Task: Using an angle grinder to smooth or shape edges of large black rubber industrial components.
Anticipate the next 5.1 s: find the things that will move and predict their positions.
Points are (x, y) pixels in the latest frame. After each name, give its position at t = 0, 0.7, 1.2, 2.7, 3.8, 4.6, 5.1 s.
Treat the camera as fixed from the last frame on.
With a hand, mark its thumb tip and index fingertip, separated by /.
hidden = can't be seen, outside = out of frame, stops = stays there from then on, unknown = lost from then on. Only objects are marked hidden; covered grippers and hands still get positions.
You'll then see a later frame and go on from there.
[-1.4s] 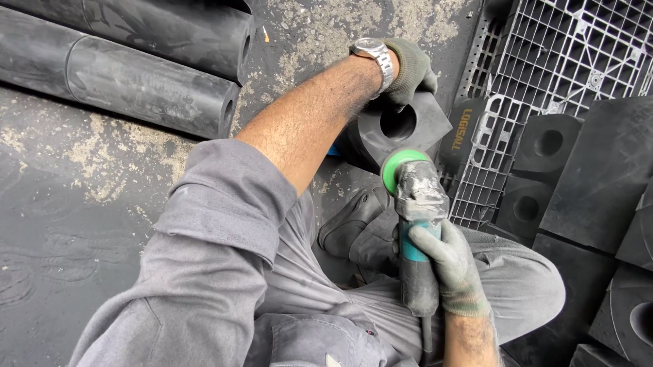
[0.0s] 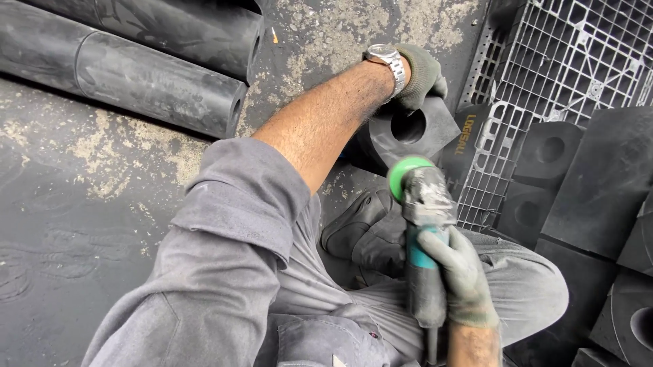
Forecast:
teal angle grinder with green disc: (425, 239) (424, 229) (423, 226) (427, 231) (468, 219) (452, 217) (442, 223)
left hand: (406, 105)/(440, 98) (407, 105)/(440, 97) (406, 107)/(442, 97) (404, 110)/(439, 101) (404, 112)/(437, 99) (401, 118)/(410, 91) (400, 115)/(412, 91)
right hand: (419, 233)/(408, 230) (426, 225)/(412, 223) (425, 223)/(411, 219) (427, 220)/(410, 218) (470, 215)/(452, 209) (447, 216)/(432, 209) (441, 220)/(428, 214)

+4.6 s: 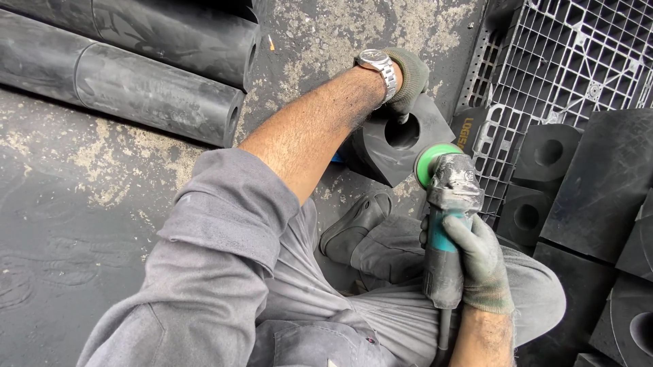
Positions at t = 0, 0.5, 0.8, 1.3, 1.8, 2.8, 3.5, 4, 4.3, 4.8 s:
teal angle grinder with green disc: (448, 222) (438, 228) (442, 227) (434, 233) (416, 231) (433, 227) (410, 217) (412, 213) (433, 233) (428, 226)
right hand: (442, 221)/(428, 214) (436, 226)/(424, 218) (432, 231)/(421, 224) (436, 228)/(426, 221) (420, 233)/(413, 222) (420, 227)/(411, 218) (413, 216)/(405, 212) (414, 214)/(406, 212) (430, 224)/(418, 219) (430, 224)/(417, 222)

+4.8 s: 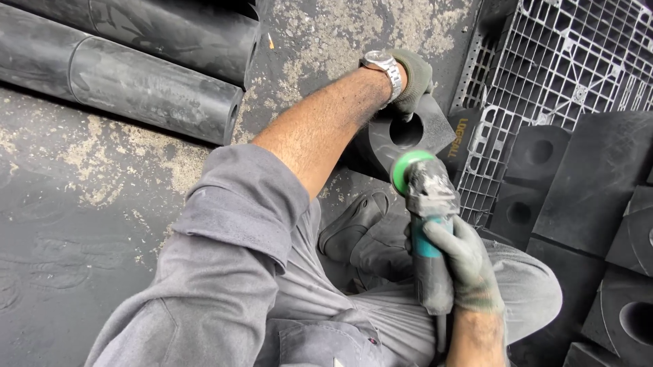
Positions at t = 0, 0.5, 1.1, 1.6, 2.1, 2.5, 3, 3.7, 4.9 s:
teal angle grinder with green disc: (431, 227) (424, 224) (433, 230) (438, 235) (433, 237) (415, 202) (415, 207) (459, 218) (524, 242)
short black rubber block with bore: (400, 137) (403, 135) (401, 136) (406, 138) (405, 138) (411, 124) (398, 127) (402, 133) (406, 133)
left hand: (402, 122)/(419, 99) (404, 120)/(419, 99) (405, 120)/(418, 97) (404, 121)/(419, 97) (405, 120)/(418, 98) (403, 117)/(418, 98) (400, 84)/(419, 86) (404, 85)/(418, 84) (424, 210)/(434, 167)
right hand: (433, 225)/(419, 223) (428, 221)/(416, 217) (427, 226)/(418, 224) (428, 227)/(416, 222) (424, 228)/(412, 224) (411, 203)/(401, 200) (415, 209)/(404, 205) (456, 213)/(437, 209) (548, 241)/(519, 222)

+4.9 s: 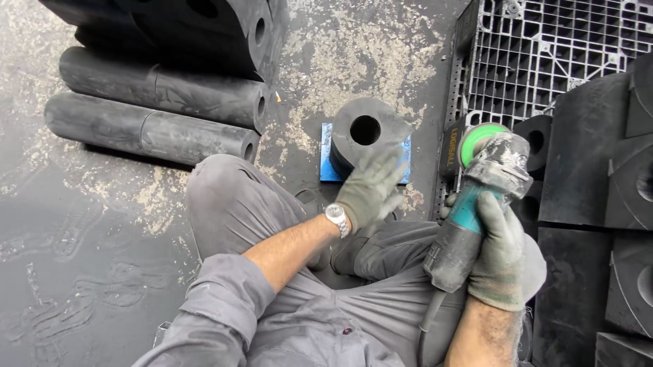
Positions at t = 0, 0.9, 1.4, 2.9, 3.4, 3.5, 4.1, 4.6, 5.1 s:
teal angle grinder with green disc: (475, 204) (465, 203) (478, 200) (344, 178) (291, 169) (294, 168) (349, 165) (414, 166) (422, 161)
short black rubber block with bore: (365, 138) (365, 138) (368, 126) (346, 149) (351, 162) (352, 163) (343, 166) (347, 159) (345, 154)
left hand: (402, 204)/(403, 164) (387, 186)/(397, 146) (343, 165)/(352, 135) (310, 167)/(297, 156) (314, 182)/(297, 172) (314, 182)/(297, 173) (313, 186)/(293, 176) (313, 176)/(289, 164) (299, 154)/(300, 162)
right hand: (490, 196)/(471, 189) (474, 191)/(458, 187) (487, 192)/(464, 193) (342, 167)/(338, 176) (282, 153)/(284, 161) (285, 152)/(287, 161) (352, 147)/(344, 155) (418, 148)/(402, 157) (432, 142)/(415, 150)

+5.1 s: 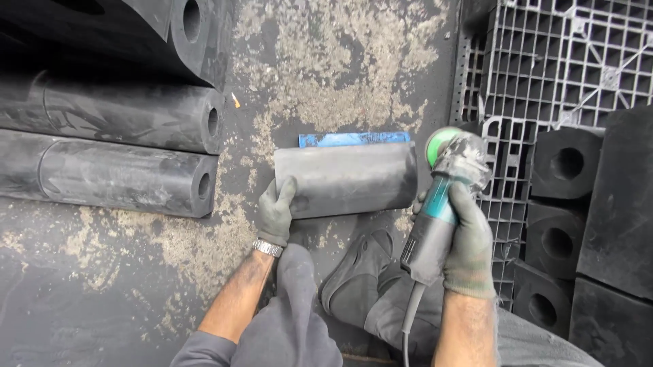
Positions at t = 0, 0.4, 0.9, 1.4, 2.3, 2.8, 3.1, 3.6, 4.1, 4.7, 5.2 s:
teal angle grinder with green disc: (443, 204) (440, 197) (420, 195) (404, 194) (322, 242) (313, 242) (365, 232) (367, 221) (373, 222) (442, 212) (576, 297)
short black rubber block with bore: (346, 179) (346, 180) (341, 161) (341, 176) (350, 129) (350, 129) (350, 129) (345, 128) (345, 129) (342, 130) (358, 124)
left hand: (289, 178)/(292, 180) (287, 157)/(291, 159) (290, 157)/(292, 175) (280, 140)/(285, 147) (288, 105)/(292, 113) (290, 105)/(291, 106) (290, 103)/(291, 105) (285, 101)/(293, 109) (285, 101)/(291, 109) (285, 102)/(287, 107) (357, 127)/(353, 100)
right hand: (459, 183)/(435, 183) (458, 181)/(431, 180) (436, 181)/(414, 178) (419, 187)/(400, 181) (307, 247)/(317, 236) (298, 245)/(307, 232) (350, 227)/(352, 224) (355, 217)/(354, 215) (367, 214)/(365, 210) (448, 196)/(433, 194) (601, 295)/(563, 249)

